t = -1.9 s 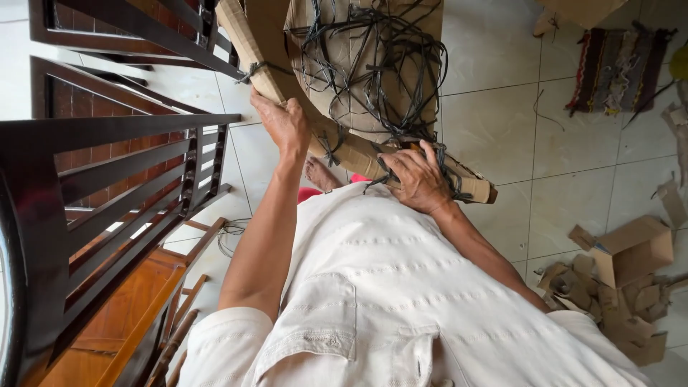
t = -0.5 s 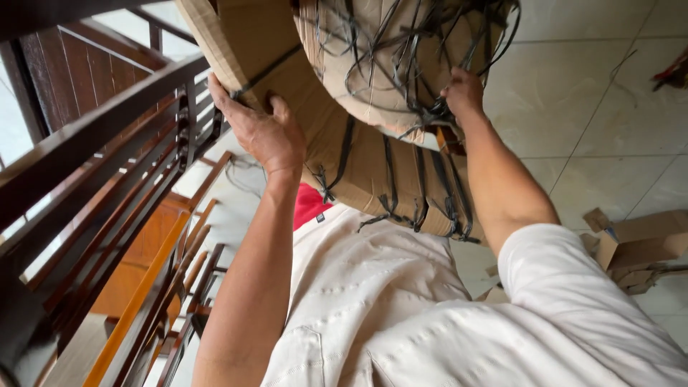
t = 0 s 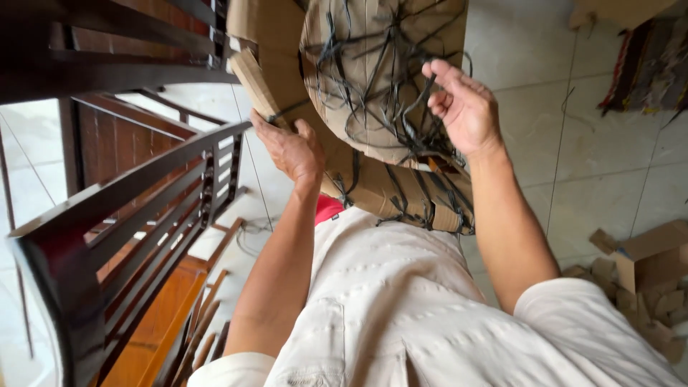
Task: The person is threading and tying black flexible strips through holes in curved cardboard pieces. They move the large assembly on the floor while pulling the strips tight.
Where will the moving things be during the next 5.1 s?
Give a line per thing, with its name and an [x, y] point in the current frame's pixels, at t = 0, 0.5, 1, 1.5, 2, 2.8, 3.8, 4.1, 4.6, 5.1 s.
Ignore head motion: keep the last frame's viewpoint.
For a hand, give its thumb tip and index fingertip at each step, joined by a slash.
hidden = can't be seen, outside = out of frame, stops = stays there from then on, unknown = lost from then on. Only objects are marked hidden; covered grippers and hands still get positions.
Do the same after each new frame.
black tying strip: [426, 88] [319, 203] [303, 189] [349, 147] [401, 140] [346, 132] [345, 121] [330, 133] [317, 156] [306, 150]
left hand: [296, 121]/[251, 113] [324, 162]/[326, 145] [309, 198]/[303, 210] [233, 211]/[240, 227] [253, 188]/[251, 205] [258, 145]/[266, 158] [248, 194]/[247, 208] [285, 166]/[298, 158] [317, 165]/[321, 141] [310, 164]/[316, 159]
right hand: [447, 81]/[436, 67] [315, 209]/[304, 203] [314, 148]/[303, 156] [507, 39]/[489, 47] [554, 82]/[588, 67] [374, 114]/[372, 114] [389, 106]/[389, 108] [362, 129]/[354, 138] [325, 162]/[323, 163] [309, 130]/[299, 118]

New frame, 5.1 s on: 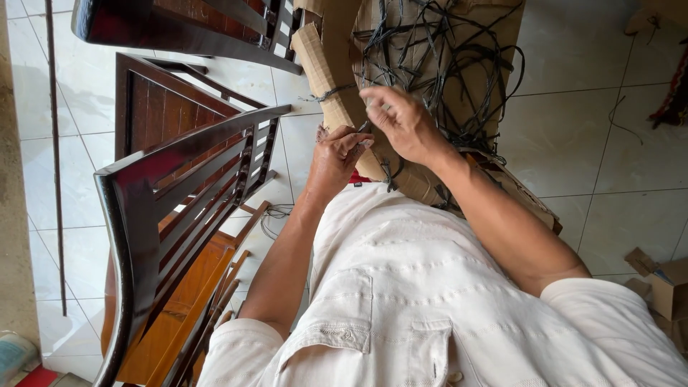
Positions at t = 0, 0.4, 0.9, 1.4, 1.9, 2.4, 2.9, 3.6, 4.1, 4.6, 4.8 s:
black tying strip: [363, 127] [360, 130] [357, 129] [348, 130] [360, 133] [356, 136] [349, 138] [349, 158] stops
left hand: [365, 142]/[371, 138] [360, 135]/[366, 131] [358, 129]/[358, 138] [341, 111]/[352, 135] [362, 121]/[358, 146] [359, 120]/[360, 145] [343, 116]/[347, 139] [336, 136]/[335, 123] [361, 162]/[355, 157] [350, 154]/[357, 160] [351, 153]/[353, 157]
right hand: [370, 106]/[360, 93] [367, 119]/[370, 127] [369, 131]/[359, 125] [357, 137]/[355, 127] [372, 125]/[373, 134] [364, 142]/[348, 121] [349, 143]/[347, 127] [351, 155]/[355, 158] [359, 143]/[366, 159] [358, 145]/[371, 158] [359, 152]/[368, 160]

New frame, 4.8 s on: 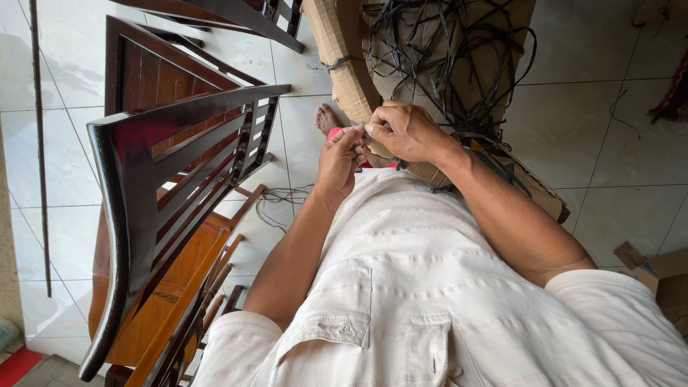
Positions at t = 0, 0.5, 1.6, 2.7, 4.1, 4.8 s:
left hand: [361, 127]/[362, 132] [357, 127]/[360, 132] [359, 129]/[364, 129] [367, 128]/[372, 143] [360, 123]/[356, 133] [380, 137]/[370, 128]

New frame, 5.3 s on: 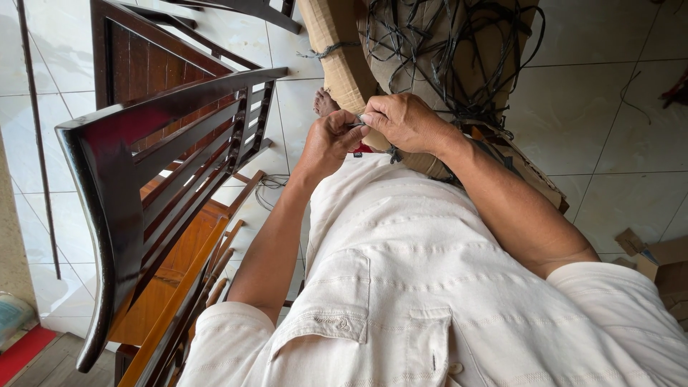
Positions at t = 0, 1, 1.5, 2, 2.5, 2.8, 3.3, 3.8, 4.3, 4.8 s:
black tying strip: [359, 123] [362, 118] [368, 111] [374, 111] [373, 110] [379, 111] [384, 112] [378, 103] [378, 112] [360, 98]
left hand: [368, 131]/[362, 130] [355, 121]/[353, 133] [346, 116]/[346, 123] [351, 131]/[358, 121] [361, 133]/[359, 135] [364, 120]/[367, 133] [377, 111]/[379, 104] [378, 117]/[381, 117] [381, 117]/[382, 112] [372, 100]/[372, 105]
right hand: [366, 112]/[370, 126] [373, 102]/[369, 105] [399, 101]/[396, 109] [403, 100]/[403, 110] [408, 95]/[408, 106] [404, 97]/[406, 108] [405, 107]/[408, 124] [393, 84]/[378, 86] [375, 96]/[373, 101] [371, 106]/[373, 103]

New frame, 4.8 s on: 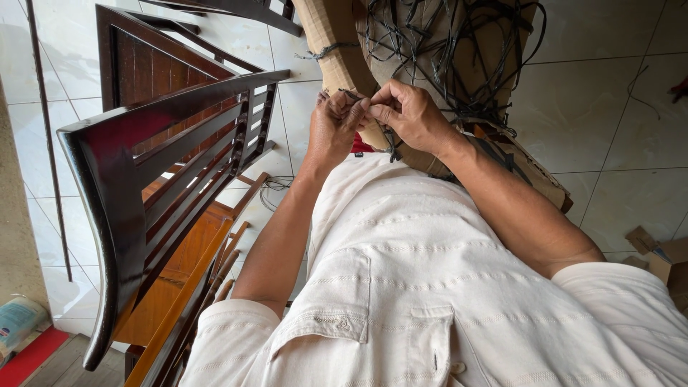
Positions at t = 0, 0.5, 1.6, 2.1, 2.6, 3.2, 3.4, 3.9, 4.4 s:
cardboard-wrapped chair with curved back: [415, 153] [415, 153] [415, 153] [415, 153] [415, 153] [415, 153] [415, 153] [417, 145] [418, 126]
left hand: [368, 100]/[368, 105] [359, 98]/[353, 87] [364, 121]/[348, 87] [357, 116]/[351, 91] [365, 119]/[364, 110] [357, 117]/[359, 114] [345, 120]/[351, 117] [338, 44]/[290, 24] [333, 7]/outside
right hand: [367, 106]/[369, 104] [368, 103]/[368, 100] [373, 110]/[364, 107] [372, 112]/[366, 110] [371, 107]/[367, 111] [369, 104]/[370, 104] [378, 94]/[381, 100] [392, 112]/[386, 110] [418, 92]/[409, 94]

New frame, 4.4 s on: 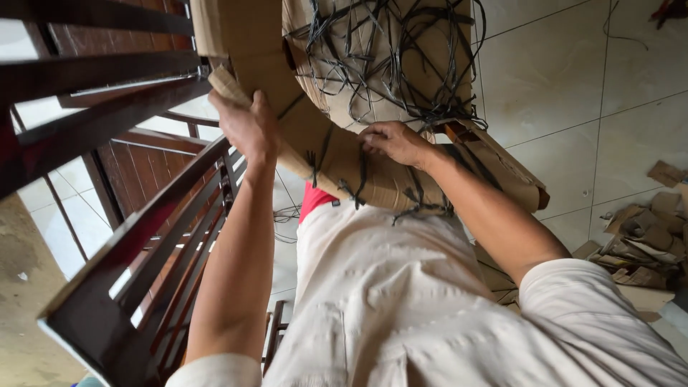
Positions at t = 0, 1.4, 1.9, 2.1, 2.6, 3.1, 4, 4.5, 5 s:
black tying strip: hidden [418, 46] [407, 92] [403, 100] [343, 148] [288, 176] [370, 92] [332, 107] [331, 107]
left hand: [260, 93]/[228, 88] [257, 96]/[227, 91] [297, 117]/[276, 101] [326, 133]/[361, 140] [286, 144]/[324, 144] [295, 166]/[320, 140] [262, 152]/[273, 152] [287, 144]/[292, 146] [286, 137]/[288, 133]
right hand: [365, 138]/[359, 139] [418, 33]/[420, 36] [424, 73]/[419, 75] [404, 99]/[399, 102] [386, 124]/[383, 122] [338, 173]/[332, 133] [375, 93]/[374, 104] [332, 106]/[334, 115] [331, 103]/[343, 114]

